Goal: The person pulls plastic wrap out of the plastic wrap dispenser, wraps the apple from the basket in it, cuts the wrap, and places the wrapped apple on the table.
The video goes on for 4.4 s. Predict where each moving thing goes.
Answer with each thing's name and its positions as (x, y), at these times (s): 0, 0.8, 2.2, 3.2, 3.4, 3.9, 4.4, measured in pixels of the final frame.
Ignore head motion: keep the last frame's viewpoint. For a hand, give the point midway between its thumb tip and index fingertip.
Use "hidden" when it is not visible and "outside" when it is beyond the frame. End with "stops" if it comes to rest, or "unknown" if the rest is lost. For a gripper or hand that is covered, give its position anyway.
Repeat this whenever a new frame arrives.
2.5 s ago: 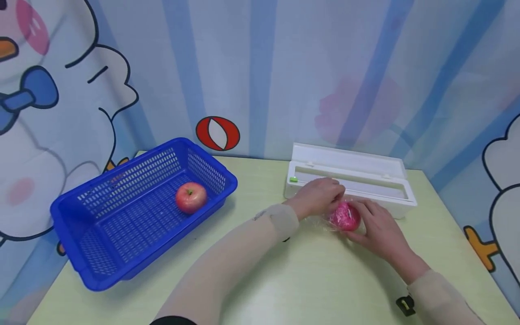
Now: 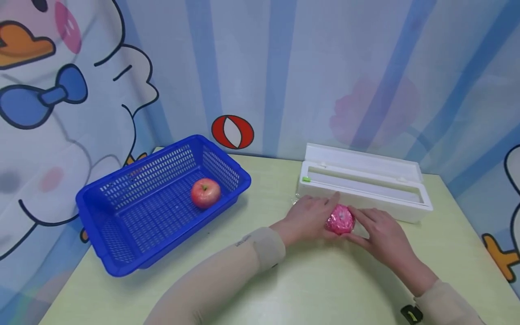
pink apple in plastic wrap: (340, 220) (316, 206) (321, 196) (321, 194) (324, 195) (323, 203) (322, 203)
left hand: (332, 212) (311, 203) (314, 191) (315, 192) (317, 193) (317, 199) (316, 200)
right hand: (337, 217) (324, 204) (330, 193) (342, 191) (338, 190) (325, 195) (320, 197)

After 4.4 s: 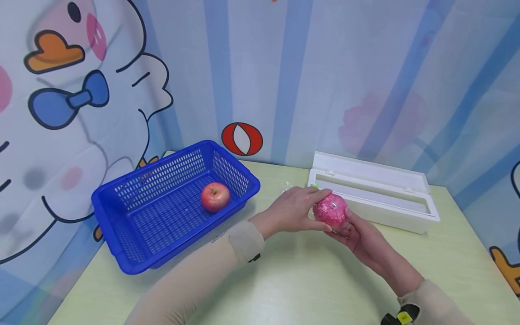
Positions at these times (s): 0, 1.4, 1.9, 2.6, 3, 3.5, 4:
pink apple in plastic wrap: (331, 210) (326, 212) (328, 212) (334, 205) (333, 204) (329, 203) (327, 201)
left hand: (325, 207) (319, 207) (320, 207) (318, 201) (317, 202) (310, 195) (306, 189)

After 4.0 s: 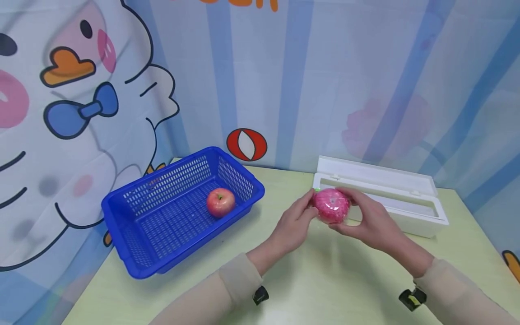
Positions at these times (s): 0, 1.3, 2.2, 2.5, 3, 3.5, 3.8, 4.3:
pink apple in plastic wrap: (331, 205) (330, 203) (329, 203) (330, 202) (326, 202) (325, 206) (325, 207) (320, 205)
left hand: (311, 193) (310, 190) (306, 191) (306, 193) (308, 188) (311, 189) (310, 193) (297, 198)

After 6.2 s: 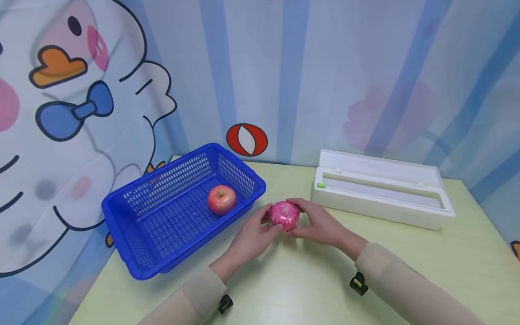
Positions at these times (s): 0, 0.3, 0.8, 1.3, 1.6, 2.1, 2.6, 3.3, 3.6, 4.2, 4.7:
left hand: (276, 210) (273, 213) (273, 216) (289, 212) (308, 201) (331, 191) (337, 189) (335, 188) (332, 189) stops
right hand: (283, 213) (281, 216) (281, 217) (296, 213) (320, 209) (355, 205) (383, 203) (396, 204) stops

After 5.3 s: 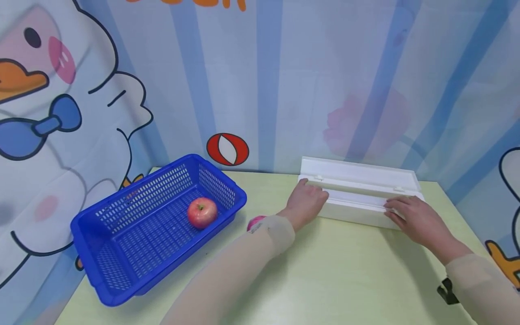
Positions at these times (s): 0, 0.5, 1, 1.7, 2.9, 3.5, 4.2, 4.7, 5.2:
clear plastic wrap sheet: hidden hidden (358, 198) (358, 196) (365, 182) (371, 173) (376, 163) (379, 161) (385, 183)
left hand: (313, 197) (317, 195) (314, 193) (315, 192) (321, 167) (321, 144) (329, 128) (337, 131) (343, 170)
right hand: (375, 209) (375, 207) (376, 205) (378, 199) (386, 179) (402, 158) (422, 136) (434, 136) (449, 170)

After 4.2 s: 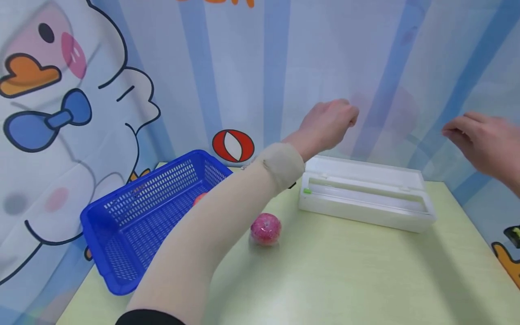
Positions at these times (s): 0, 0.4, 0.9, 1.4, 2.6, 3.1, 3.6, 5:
clear plastic wrap sheet: (382, 162) (385, 161) (391, 183) (390, 218) (372, 245) (370, 246) (370, 249) (365, 247)
left hand: (335, 126) (343, 129) (348, 169) (339, 227) (317, 281) (312, 282) (308, 281) (274, 225)
right hand: (431, 136) (443, 136) (457, 171) (458, 242) (394, 317) (392, 307) (409, 321) (341, 243)

